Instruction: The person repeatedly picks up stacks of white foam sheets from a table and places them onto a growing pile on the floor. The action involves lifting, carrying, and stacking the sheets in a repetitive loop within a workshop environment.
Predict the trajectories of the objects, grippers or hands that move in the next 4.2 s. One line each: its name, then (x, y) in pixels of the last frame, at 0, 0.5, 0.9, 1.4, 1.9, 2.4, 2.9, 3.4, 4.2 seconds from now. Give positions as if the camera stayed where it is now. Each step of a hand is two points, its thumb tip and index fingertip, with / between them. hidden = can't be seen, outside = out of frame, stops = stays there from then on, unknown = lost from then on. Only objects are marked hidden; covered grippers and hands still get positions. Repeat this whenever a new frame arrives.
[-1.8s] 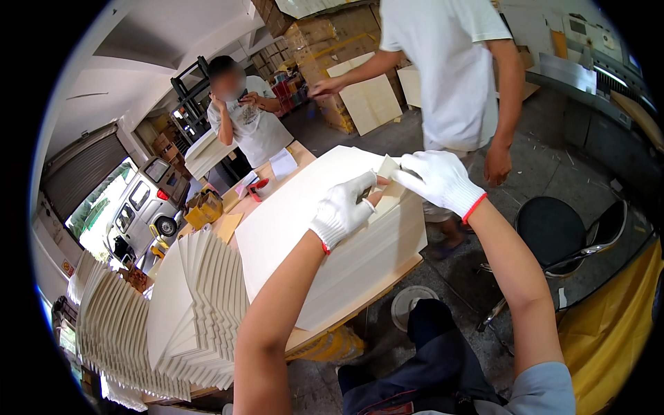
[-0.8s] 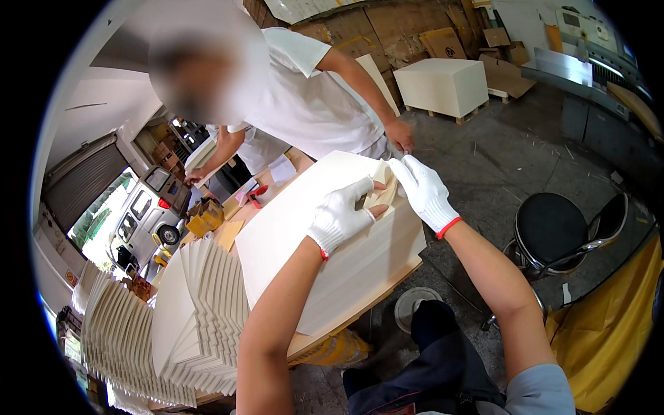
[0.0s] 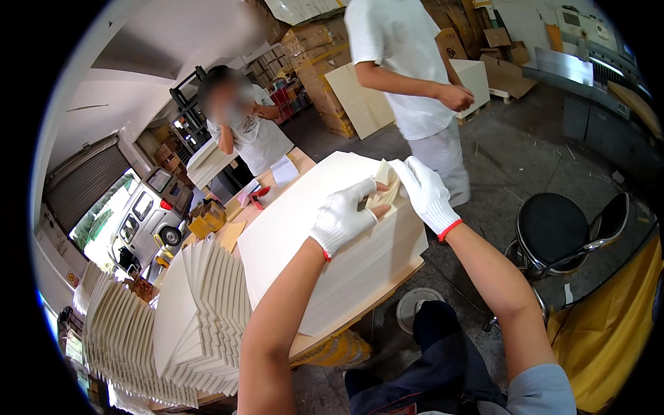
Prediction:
right hand: (397, 163)/(403, 176) (398, 161)/(404, 180) (401, 160)/(410, 176) (398, 184)/(412, 182) (395, 163)/(402, 182) (396, 164)/(401, 181) (396, 164)/(402, 180) (397, 165)/(401, 180) (409, 166)/(421, 179)

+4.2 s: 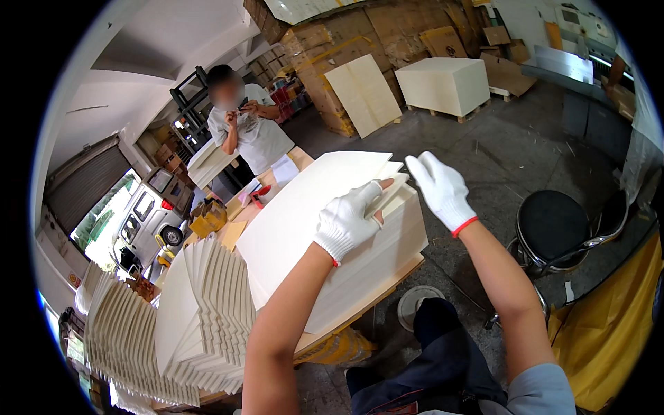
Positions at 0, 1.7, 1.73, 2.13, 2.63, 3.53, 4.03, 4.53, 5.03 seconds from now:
fanned bunch of white sheets: (311, 214) (307, 210) (307, 210) (308, 210) (307, 210) (310, 214) (327, 216) (360, 268) (151, 273)
left hand: (376, 212)/(384, 188) (383, 205)/(382, 190) (383, 205)/(383, 189) (382, 205)/(384, 191) (377, 201)/(382, 188) (377, 213)/(381, 192) (335, 312)/(330, 294) (293, 333)/(300, 317) (153, 341)/(152, 330)
right hand: (407, 164)/(420, 176) (399, 167)/(401, 173) (400, 167)/(402, 173) (398, 169)/(403, 173) (398, 168)/(403, 177) (377, 178)/(369, 179) (367, 207)/(362, 209) (439, 242)/(422, 237) (173, 299)/(178, 297)

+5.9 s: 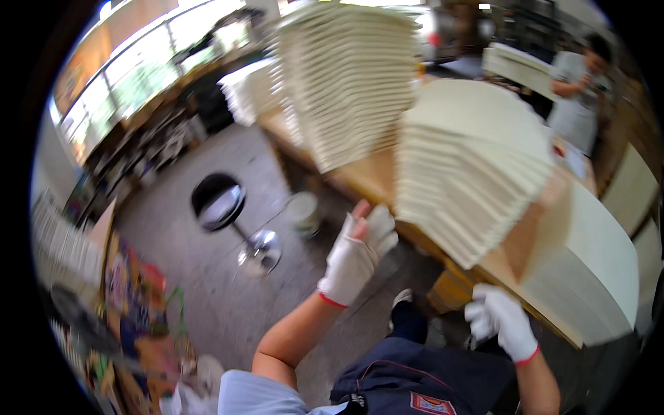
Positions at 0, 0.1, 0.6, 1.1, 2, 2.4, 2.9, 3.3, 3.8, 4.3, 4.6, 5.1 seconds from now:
left hand: (351, 223)/(363, 210) (319, 296)/(325, 293) outside outside (311, 365)/(315, 370) outside outside outside/(459, 411) (630, 309)/(634, 305) (618, 287)/(619, 280) (622, 289)/(628, 283) (625, 295)/(633, 282)
right hand: (504, 288)/(492, 287) (454, 328)/(448, 338) (399, 330)/(402, 314) (425, 349)/(430, 342) (424, 351)/(429, 347) (424, 352)/(430, 347) (431, 354)/(436, 350) (454, 342)/(459, 337) (630, 342)/(623, 341) (641, 294)/(636, 307) (648, 294)/(633, 302) (647, 298)/(634, 300)

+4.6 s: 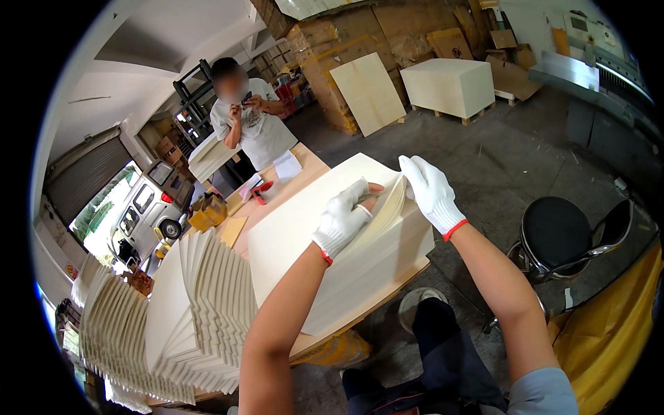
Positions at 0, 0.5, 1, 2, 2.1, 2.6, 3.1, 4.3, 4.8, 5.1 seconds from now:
left hand: (375, 209)/(376, 192) (380, 208)/(376, 185) (384, 211)/(382, 192) (380, 205)/(383, 189) (385, 210)/(385, 195) (387, 212)/(386, 195) (381, 216)/(388, 194) (387, 204)/(388, 184) (389, 209)/(389, 192) (387, 209)/(389, 196)
right hand: (403, 158)/(407, 182) (407, 162)/(406, 179) (408, 162)/(411, 180) (405, 164)/(412, 182) (405, 164)/(412, 181) (407, 164)/(412, 179) (407, 199)/(432, 199) (407, 169)/(414, 188) stops

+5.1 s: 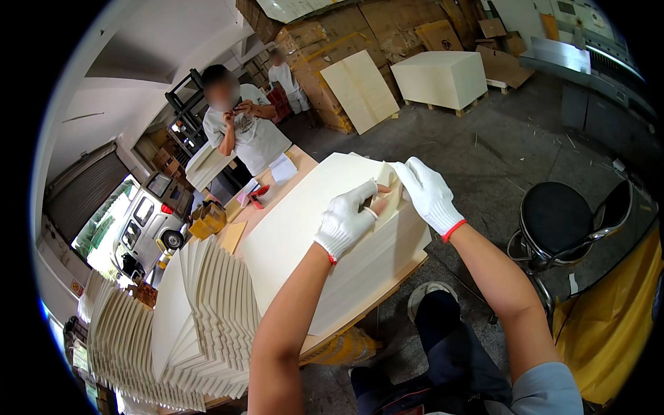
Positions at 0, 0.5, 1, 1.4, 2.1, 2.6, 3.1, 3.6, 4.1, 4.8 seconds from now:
left hand: (379, 204)/(381, 191) (380, 204)/(384, 190) (387, 212)/(386, 192) (380, 212)/(389, 187) (380, 206)/(381, 189) (384, 205)/(383, 186) (384, 207)/(383, 191) (386, 208)/(387, 192) (385, 207)/(388, 193) (385, 212)/(394, 190)
right hand: (399, 164)/(405, 179) (400, 164)/(406, 180) (400, 164)/(406, 178) (411, 161)/(420, 173) (398, 165)/(407, 184) (402, 165)/(410, 183) (400, 167)/(407, 181) (401, 167)/(406, 179) (401, 167)/(407, 180) (413, 179)/(430, 190)

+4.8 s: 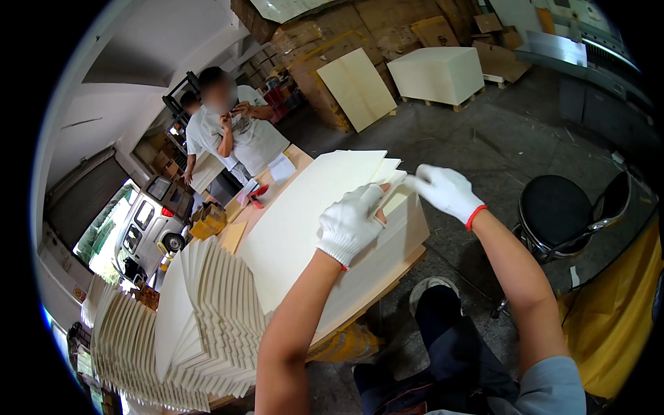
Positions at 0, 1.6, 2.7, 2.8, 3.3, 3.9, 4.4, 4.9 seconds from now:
fanned bunch of white sheets: (311, 214) (306, 212) (304, 212) (304, 212) (304, 226) (333, 248) (310, 284) (138, 289)
left hand: (379, 209)/(388, 187) (382, 205)/(381, 190) (381, 205)/(387, 187) (381, 205)/(388, 185) (370, 252)/(376, 238) (304, 321)/(322, 303) (288, 346)/(288, 329) (144, 344)/(143, 333)
right hand: (407, 176)/(424, 186) (395, 167)/(402, 178) (395, 165)/(403, 175) (396, 164)/(404, 172) (355, 197)/(350, 200) (408, 226)/(403, 223) (422, 252)/(405, 245) (283, 322)/(274, 316)

